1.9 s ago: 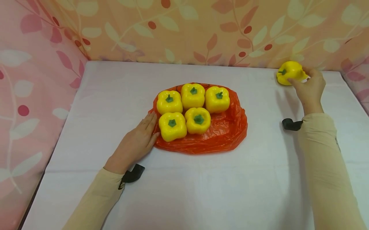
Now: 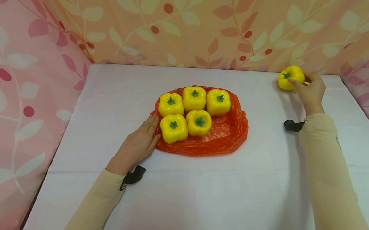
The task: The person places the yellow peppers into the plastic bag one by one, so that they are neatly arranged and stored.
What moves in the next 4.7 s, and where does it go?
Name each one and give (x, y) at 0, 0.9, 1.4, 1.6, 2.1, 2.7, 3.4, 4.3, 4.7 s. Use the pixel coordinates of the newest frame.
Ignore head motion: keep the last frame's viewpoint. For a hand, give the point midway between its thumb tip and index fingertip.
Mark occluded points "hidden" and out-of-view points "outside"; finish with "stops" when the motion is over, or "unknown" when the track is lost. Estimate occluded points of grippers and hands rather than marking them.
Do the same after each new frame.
yellow bell pepper: (291, 77) (287, 77) (283, 84) (279, 88) (264, 100) (244, 112) (227, 124) (226, 124) (224, 123)
right hand: (299, 73) (296, 76) (293, 85) (290, 89) (276, 101) (255, 111) (236, 121) (235, 125) (231, 126)

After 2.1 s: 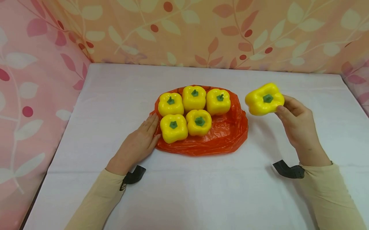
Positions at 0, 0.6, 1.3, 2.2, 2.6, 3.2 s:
yellow bell pepper: (265, 100) (245, 112) (228, 124) (226, 124) stops
right hand: (276, 100) (255, 110) (236, 120) (236, 124) (231, 126) (233, 122)

